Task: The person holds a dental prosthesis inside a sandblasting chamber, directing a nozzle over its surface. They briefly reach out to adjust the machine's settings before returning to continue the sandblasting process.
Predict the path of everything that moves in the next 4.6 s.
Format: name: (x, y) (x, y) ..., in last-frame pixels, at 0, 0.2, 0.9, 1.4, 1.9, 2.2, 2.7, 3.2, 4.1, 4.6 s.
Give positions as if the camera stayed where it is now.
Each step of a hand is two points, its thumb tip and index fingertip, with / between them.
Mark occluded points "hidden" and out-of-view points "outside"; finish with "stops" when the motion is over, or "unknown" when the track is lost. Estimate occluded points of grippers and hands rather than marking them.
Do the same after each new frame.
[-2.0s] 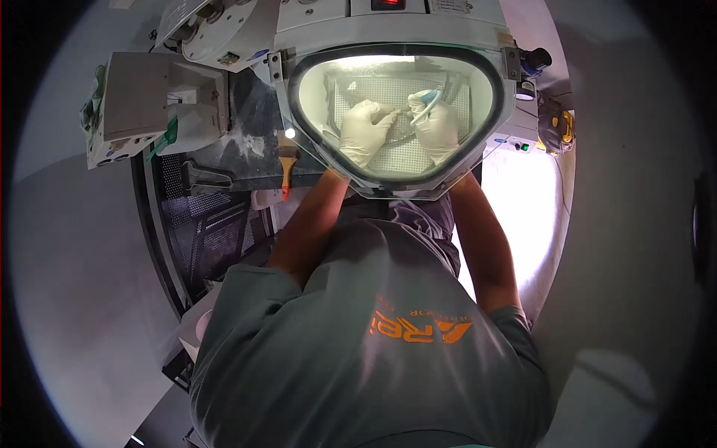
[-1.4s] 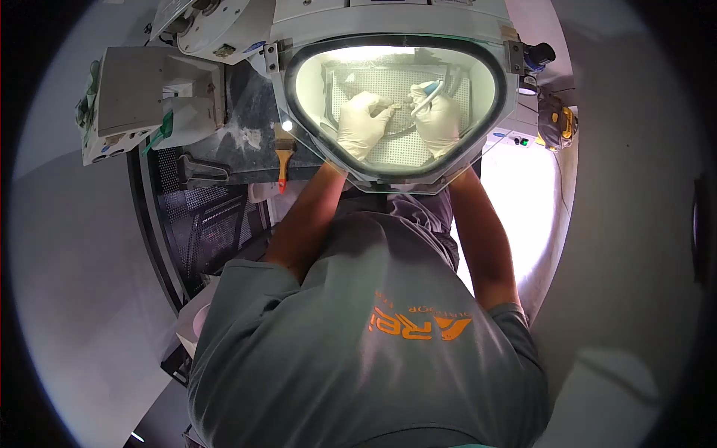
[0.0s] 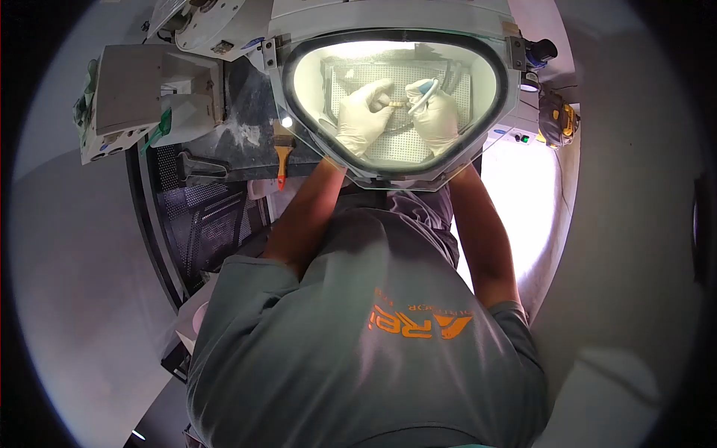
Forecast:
left hand: (391, 106)/(390, 83) (394, 107)/(391, 84) (397, 107)/(398, 97) (397, 108)/(398, 104) (395, 108)/(395, 101) (396, 108)/(393, 98) stops

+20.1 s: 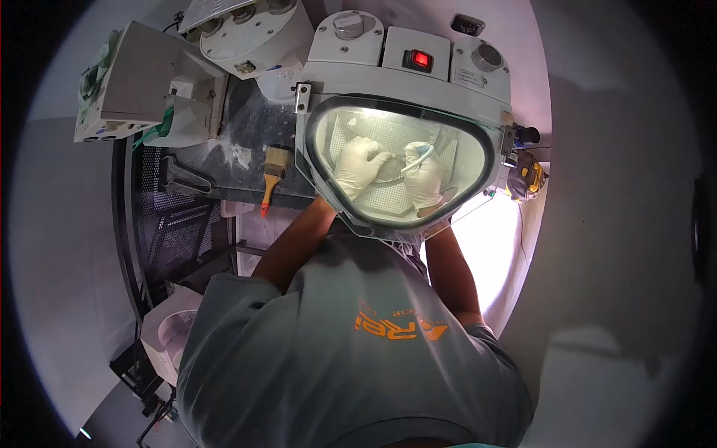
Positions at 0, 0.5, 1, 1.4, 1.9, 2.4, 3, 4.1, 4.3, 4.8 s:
left hand: (389, 156)/(383, 152) (389, 157)/(385, 153) (388, 157)/(386, 153) (388, 156)/(384, 152) (388, 155)/(382, 152) (379, 154)/(382, 148) (380, 101)/(351, 106) (517, 130)/(517, 126) (517, 129)/(520, 127) (310, 215)/(313, 216)
right hand: (405, 150)/(406, 151) (404, 153)/(405, 152) (417, 141)/(417, 147) (407, 147)/(407, 150) (407, 146)/(408, 150) (415, 141)/(414, 148) stops

